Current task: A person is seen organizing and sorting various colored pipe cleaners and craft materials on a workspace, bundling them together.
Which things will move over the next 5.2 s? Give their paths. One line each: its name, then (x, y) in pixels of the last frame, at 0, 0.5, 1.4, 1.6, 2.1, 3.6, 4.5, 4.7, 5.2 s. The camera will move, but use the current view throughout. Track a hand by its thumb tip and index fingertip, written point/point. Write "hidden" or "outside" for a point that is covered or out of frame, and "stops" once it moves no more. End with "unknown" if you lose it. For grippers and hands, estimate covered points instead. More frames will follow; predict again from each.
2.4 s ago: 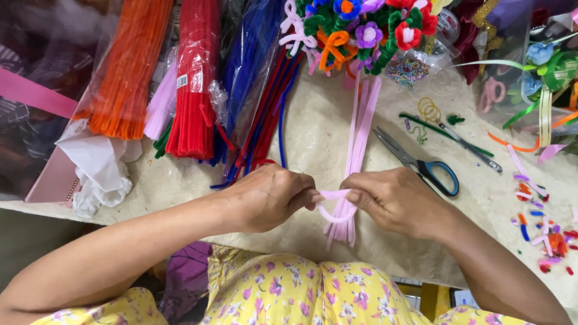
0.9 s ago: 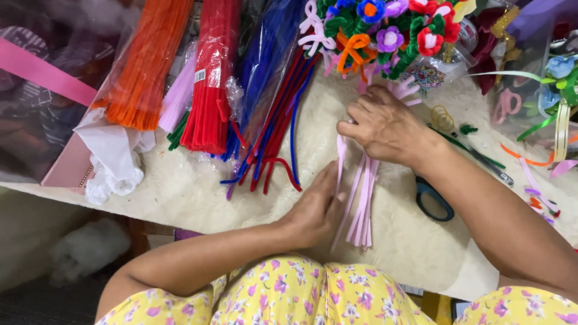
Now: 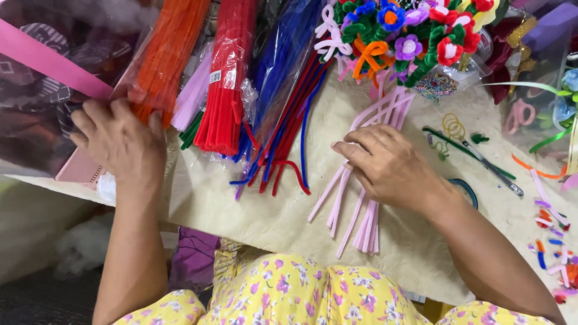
bunch of pink pipe cleaners: (368, 172) (377, 161) stops
pack of orange pipe cleaners: (167, 54) (178, 51) (230, 44) (233, 46) (231, 49) (260, 62) (237, 60) (240, 59) (242, 58)
left hand: (157, 115)/(123, 115) (134, 67)/(137, 79) (225, 71)/(219, 58) (220, 69)/(209, 56) (224, 79)/(201, 41) (265, 115)/(219, 48) (268, 104)/(203, 46) (272, 101)/(206, 45) (273, 103)/(206, 50)
right hand: (350, 161)/(336, 146) (306, 146)/(292, 129) (250, 122)/(251, 116) (269, 112)/(261, 92) (278, 107)/(265, 98) (288, 129)/(304, 133) (289, 123)/(282, 123) (290, 121)/(280, 122) (281, 110)/(290, 133)

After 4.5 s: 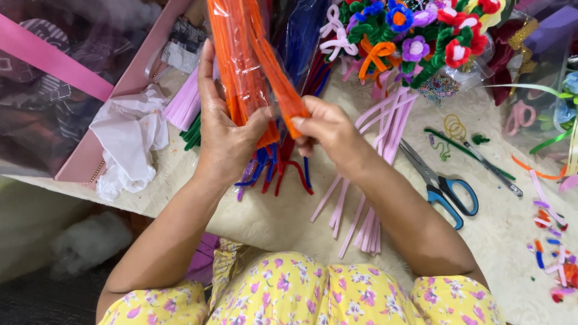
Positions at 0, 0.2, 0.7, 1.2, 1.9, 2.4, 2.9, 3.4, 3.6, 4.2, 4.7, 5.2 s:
pack of orange pipe cleaners: (242, 59) (246, 57) (249, 55) (243, 45) (186, 46) (170, 42) (196, 34) (168, 42) stops
bunch of orange pipe cleaners: (275, 77) (279, 75) (280, 73) (271, 59) (385, 171) (413, 165) (373, 145) stops
pack of red pipe cleaners: (235, 138) (235, 138) (235, 138) (235, 138) (235, 138) (235, 138) (235, 138) (209, 39) (208, 39) (204, 46) (196, 44) (196, 44)
pack of green pipe cleaners: (191, 135) (191, 135) (191, 135) (191, 135) (191, 135) (191, 135) (191, 135) (191, 135) (191, 135) (191, 135) (242, 70) (253, 63)
pack of pale pink pipe cleaners: (186, 99) (186, 99) (186, 99) (186, 99) (186, 99) (186, 99) (186, 99) (240, 40) stops
left hand: (274, 103)/(208, 45) (278, 101)/(211, 43) (279, 103)/(211, 48) (271, 94)/(215, 49) (206, 98)/(161, 27) (156, 109)/(146, 36) (173, 76)/(171, 24) (193, 81)/(174, 31) (188, 71)/(181, 24) (204, 109)/(200, 104) (209, 104)/(200, 85) (232, 123)/(221, 94)
right hand: (294, 123)/(287, 123) (295, 121)/(285, 122) (286, 110)/(295, 133) (278, 129)/(281, 147) (427, 242)/(416, 227) (418, 243)/(413, 259) (376, 214)/(359, 218) (375, 217)/(360, 219) (370, 219)/(357, 220) (369, 207)/(357, 200) (318, 182)/(310, 173) (264, 112)/(237, 95)

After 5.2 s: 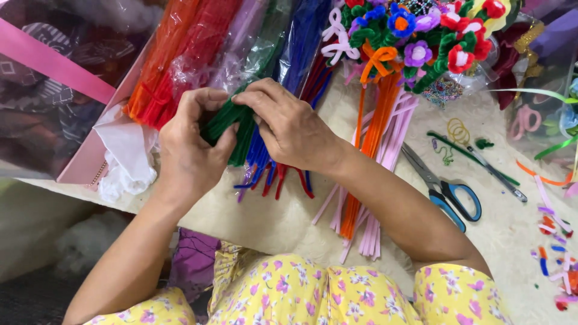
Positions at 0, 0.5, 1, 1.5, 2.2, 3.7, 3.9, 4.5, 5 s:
pack of green pipe cleaners: (253, 68) (258, 59) (258, 59) (267, 58) (266, 62) (237, 49) (229, 54) (219, 65) (233, 63)
bunch of green pipe cleaners: hidden (226, 130) (244, 119) (256, 140) (296, 185) (404, 171) (404, 170) (395, 157) (395, 157)
pack of blue pipe cleaners: (296, 54) (296, 54) (296, 54) (296, 54) (296, 54) (285, 66) (267, 69) stops
left hand: (232, 126)/(221, 98) (228, 138)/(205, 105) (233, 129)/(207, 103) (251, 128)/(266, 85) (267, 136)/(254, 80) (229, 95)/(220, 73) (209, 101)/(198, 92) (207, 129)/(175, 111) (223, 148)/(219, 141)
right hand: (264, 116)/(236, 99) (251, 107)/(243, 105) (257, 107)/(251, 108) (257, 114)/(253, 110) (317, 240)/(311, 230) (368, 228)/(371, 210) (368, 228)/(377, 203) (382, 186)/(369, 176) (247, 114)/(224, 86)

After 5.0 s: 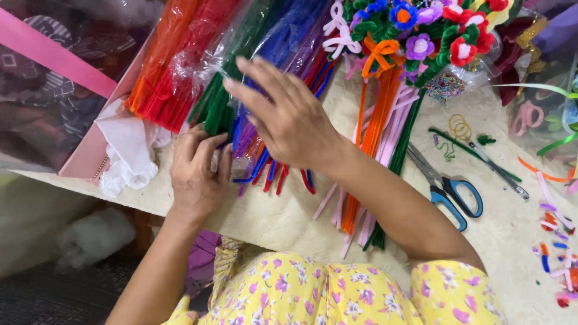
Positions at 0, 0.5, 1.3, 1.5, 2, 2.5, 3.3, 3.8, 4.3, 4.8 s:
pack of red pipe cleaners: (190, 56) (196, 53) (219, 49) (222, 48) (220, 45) (215, 46) (206, 43) (208, 45) (212, 47) (212, 47)
pack of green pipe cleaners: (237, 59) (241, 61) (254, 59) stops
bunch of red pipe cleaners: hidden hidden hidden hidden (235, 74) (248, 65) (222, 128) (433, 170) (570, 198) (415, 218)
pack of blue pipe cleaners: (275, 50) (283, 42) (277, 66) stops
left hand: (227, 144)/(222, 137) (181, 117)/(150, 96) (218, 104)/(205, 76) (219, 104)/(214, 81) (223, 91)/(212, 76) (211, 89)/(208, 74) (202, 80)/(202, 77) (210, 92)/(196, 77) (350, 190)/(358, 185) (435, 215)/(416, 200)
right hand: (250, 110)/(228, 81) (239, 110)/(228, 84) (245, 91)/(217, 64) (247, 87)/(227, 69) (233, 73)/(236, 63) (237, 63)/(237, 56) (248, 210)/(239, 199) unknown

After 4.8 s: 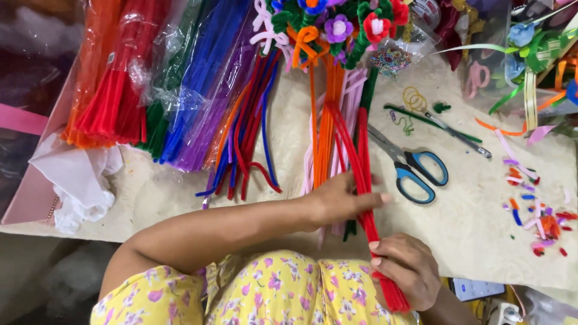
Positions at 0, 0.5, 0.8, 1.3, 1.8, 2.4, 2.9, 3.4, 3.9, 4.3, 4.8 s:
bunch of red pipe cleaners: (366, 203) (360, 193) (334, 143) (327, 111) (330, 128) (317, 136) stops
bunch of mixed red and blue pipe cleaners: (248, 122) (248, 122) (248, 122) (248, 122) (248, 122) (244, 115) (233, 125) (245, 123) (267, 124) stops
pack of purple pipe cleaners: (213, 107) (213, 107) (213, 107) (213, 107) (213, 107) (213, 107) (202, 102) (201, 108) stops
left hand: (389, 195)/(377, 182) (371, 185)/(388, 166) (331, 152)/(363, 129) (305, 132)/(325, 96) (326, 145)/(337, 110) (312, 152)/(295, 103) (257, 124)/(256, 97) (267, 143)/(255, 101) (284, 130)/(267, 93) (276, 125)/(251, 92) (280, 129)/(258, 96)
right hand: (374, 273)/(377, 258) (364, 307)/(359, 264) (370, 260)/(360, 235) (348, 128)/(360, 125) (354, 127)/(357, 127) (356, 132)/(353, 125) (359, 120)/(358, 113) (361, 117)/(360, 111) (366, 117)/(370, 99) (359, 119)/(369, 96) (356, 120)/(365, 95)

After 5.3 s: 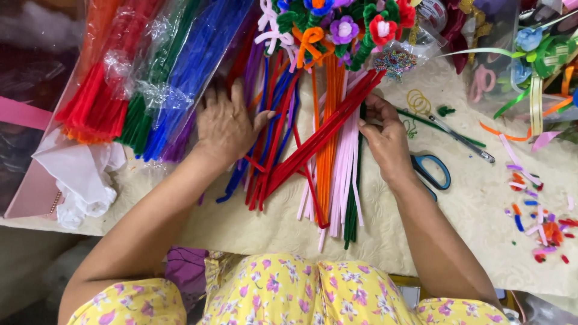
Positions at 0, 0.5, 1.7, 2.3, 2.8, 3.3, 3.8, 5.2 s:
bunch of pink pipe cleaners: (345, 158) (342, 157) (328, 134) (317, 141) (307, 132) (308, 134) (312, 129) (288, 99)
bunch of orange pipe cleaners: (326, 158) (325, 158) (329, 120) (311, 142) (298, 144) (304, 148) (308, 144) hidden
bunch of green pipe cleaners: (356, 167) (349, 218) hidden hidden (429, 217) (434, 215) (446, 210) hidden
bunch of red pipe cleaners: (319, 137) (320, 140) (363, 169) (371, 191) (343, 169) (343, 169) (345, 157) (321, 141)
bunch of mixed red and blue pipe cleaners: (274, 126) (290, 126) (327, 155) (327, 174) (319, 178) (318, 176) (319, 171) (323, 180)
single red pipe cleaner: hidden hidden hidden (282, 78) (282, 78) (277, 78) (238, 110) (199, 182)
pack of purple pipe cleaners: (185, 135) (201, 104) stops
left hand: (270, 115)/(239, 83) (295, 142)/(288, 92) (348, 215)/(342, 172) (345, 234)/(353, 205) (279, 84)/(266, 80) (272, 83)/(267, 86) (238, 111)/(240, 99) (201, 174)/(213, 170)
right hand: (358, 121)/(367, 97) (351, 123)/(361, 93) (332, 150)/(329, 113) (340, 175)/(324, 141) (332, 210)/(318, 158) (351, 202)/(321, 164) (357, 185)/(325, 158) (223, 107)/(211, 91)

